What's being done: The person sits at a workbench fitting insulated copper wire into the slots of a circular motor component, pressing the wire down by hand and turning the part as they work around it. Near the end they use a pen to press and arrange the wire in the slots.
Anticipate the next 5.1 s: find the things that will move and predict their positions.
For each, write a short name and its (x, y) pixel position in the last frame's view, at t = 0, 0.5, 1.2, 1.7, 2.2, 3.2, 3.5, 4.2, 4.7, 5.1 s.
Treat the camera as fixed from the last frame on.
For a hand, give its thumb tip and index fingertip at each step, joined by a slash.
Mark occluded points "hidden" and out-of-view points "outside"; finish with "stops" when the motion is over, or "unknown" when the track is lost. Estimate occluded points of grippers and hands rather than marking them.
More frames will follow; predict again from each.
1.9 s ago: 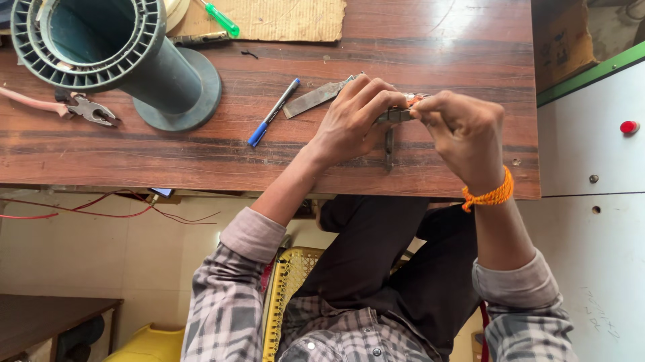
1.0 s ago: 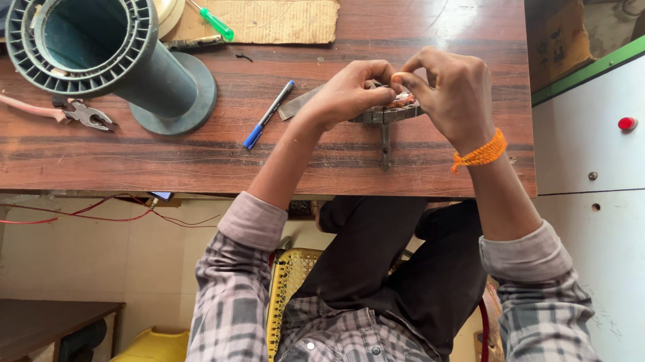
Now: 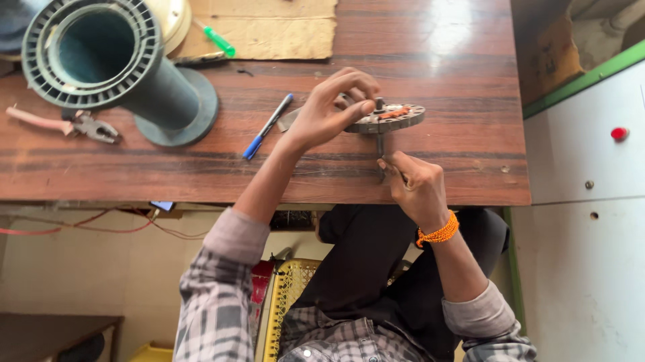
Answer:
thin copper winding wire: (381, 146) (404, 135) (402, 96) (397, 82) (382, 109) (421, 125) (403, 117) (403, 107) (396, 104) (397, 91)
left hand: (376, 110)/(375, 100) (376, 128)/(382, 107) (384, 125)/(389, 106) (398, 93)/(379, 49) (381, 106)/(387, 101) (382, 126)/(391, 104) (381, 127)/(388, 103) stops
right hand: (387, 162)/(385, 159) (413, 142)/(414, 137) (402, 85)/(409, 85) (394, 71)/(410, 68) (389, 108)/(395, 103) (435, 128)/(432, 126) (413, 118)/(412, 115) (410, 102)/(410, 98) (404, 99)/(407, 98) (400, 78)/(402, 77)

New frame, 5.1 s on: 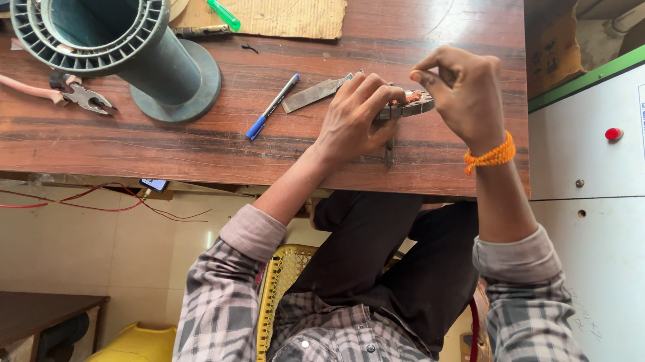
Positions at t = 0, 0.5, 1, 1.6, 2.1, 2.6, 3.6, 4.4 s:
thin copper winding wire: (411, 84) (402, 82) (392, 105) (411, 139) (416, 102) (403, 78) (390, 106) (424, 125)
left hand: (394, 120)/(401, 96) (411, 85)/(408, 60) (388, 98)/(395, 99) (399, 122)/(406, 97) (397, 116)/(404, 94) (395, 115)/(405, 98) (389, 101)/(392, 97) (398, 120)/(410, 95)
right hand: (415, 71)/(417, 70) (406, 67)/(410, 66) (395, 119)/(399, 115) (423, 148)/(421, 146) (422, 103)/(427, 103) (406, 66)/(411, 66) (392, 121)/(397, 119) (434, 126)/(433, 122)

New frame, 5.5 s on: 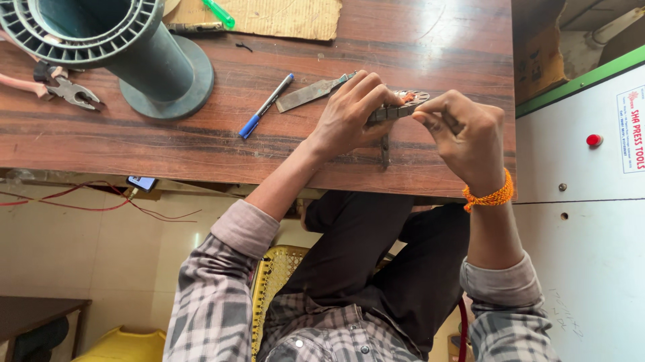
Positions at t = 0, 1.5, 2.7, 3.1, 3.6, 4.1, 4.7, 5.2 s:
thin copper winding wire: (412, 111) (385, 120) (401, 104) (398, 100) (388, 82) (395, 80) (382, 109) (387, 128)
left hand: (391, 120)/(394, 101) (386, 98)/(391, 99) (384, 119)/(395, 96) (384, 121)/(385, 92) (388, 108)/(380, 68) (386, 92)/(390, 89) (384, 103)/(390, 97) (389, 81)/(393, 75)
right hand: (414, 110)/(423, 108) (380, 147)/(383, 144) (404, 104)/(406, 101) (406, 95)/(407, 95) (390, 75)/(396, 69) (396, 67)/(408, 64) (383, 115)/(386, 105) (397, 144)/(389, 138)

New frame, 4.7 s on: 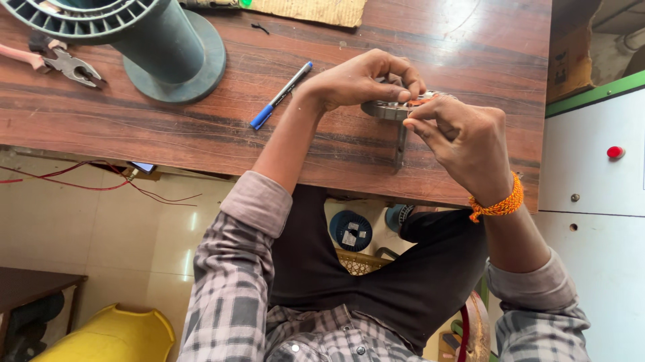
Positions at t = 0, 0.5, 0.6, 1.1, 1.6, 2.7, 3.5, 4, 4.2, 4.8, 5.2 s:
round slotted metal motor stator: (405, 105) (414, 105) (415, 106) (421, 107) (417, 109) (406, 108) (421, 107) (413, 108) (415, 108) (419, 107) (414, 106)
thin copper winding wire: (407, 113) (409, 132) (413, 138) (445, 120) (437, 102) (410, 113) (441, 134) (425, 106) (433, 107) (429, 76) (430, 71)
left hand: (409, 106)/(416, 99) (418, 83)/(423, 76) (422, 128)/(428, 92) (410, 125)/(423, 100) (411, 126)/(422, 101) (409, 102)/(409, 102) (411, 122)/(436, 98) (406, 126)/(416, 98) (406, 124)/(419, 94) (416, 129)/(408, 100) (429, 81)/(429, 65)
right hand: (409, 120)/(413, 109) (418, 150)/(410, 144) (420, 152)/(415, 145) (452, 125)/(456, 120) (444, 94)/(450, 97) (416, 126)/(418, 118) (452, 139)/(449, 135) (432, 106)/(435, 103) (437, 106)/(442, 107) (437, 61)/(440, 63) (428, 59)/(441, 57)

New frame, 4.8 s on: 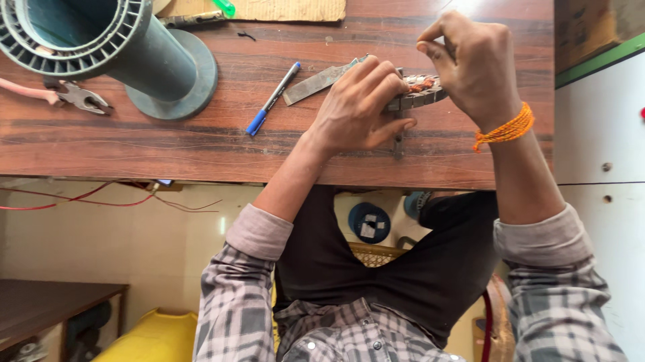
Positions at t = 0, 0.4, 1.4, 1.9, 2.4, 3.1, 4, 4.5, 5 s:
round slotted metal motor stator: (411, 93) (409, 91) (409, 94) (413, 91) (412, 92) (425, 80) (410, 85) (411, 87) (418, 88)
thin copper winding wire: (419, 58) (421, 54) (418, 124) (440, 102) (427, 84) (435, 50) (411, 94) (413, 119) (450, 105)
left hand: (411, 115)/(399, 87) (421, 64)/(421, 47) (414, 121)/(414, 87) (402, 106)/(418, 81) (407, 106)/(416, 80) (461, 49)/(446, 31) (410, 81)/(413, 78) (416, 117)/(413, 84) (405, 109)/(420, 80)
right hand: (425, 42)/(428, 44) (417, 41)/(430, 37) (423, 135)/(420, 130) (445, 107)/(448, 104) (434, 77)/(442, 79) (414, 59)/(423, 55) (412, 101)/(417, 97) (423, 134)/(417, 129) (460, 107)/(463, 105)

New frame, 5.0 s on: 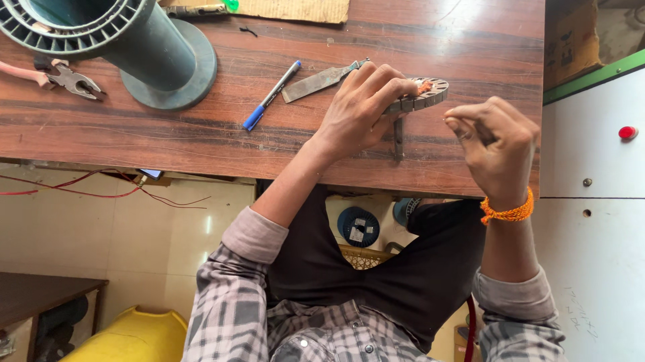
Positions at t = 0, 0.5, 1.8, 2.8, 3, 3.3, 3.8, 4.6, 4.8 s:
thin copper winding wire: (440, 113) (430, 92) (427, 87) (420, 73) (415, 72) (417, 72) (404, 107) (424, 123) (423, 111)
left hand: (398, 114)/(414, 87) (400, 113)/(413, 86) (405, 112)/(412, 86) (417, 123)/(412, 88) (409, 58)/(392, 28) (419, 74)/(418, 78) (396, 88)/(405, 87) (398, 115)/(407, 82) (395, 115)/(405, 87)
right hand: (450, 115)/(453, 114) (437, 87)/(442, 87) (433, 86)/(435, 82) (422, 59)/(423, 58) (420, 63)/(424, 60) (421, 61)/(429, 57) (408, 125)/(408, 122) (431, 132)/(433, 127) (428, 113)/(434, 112)

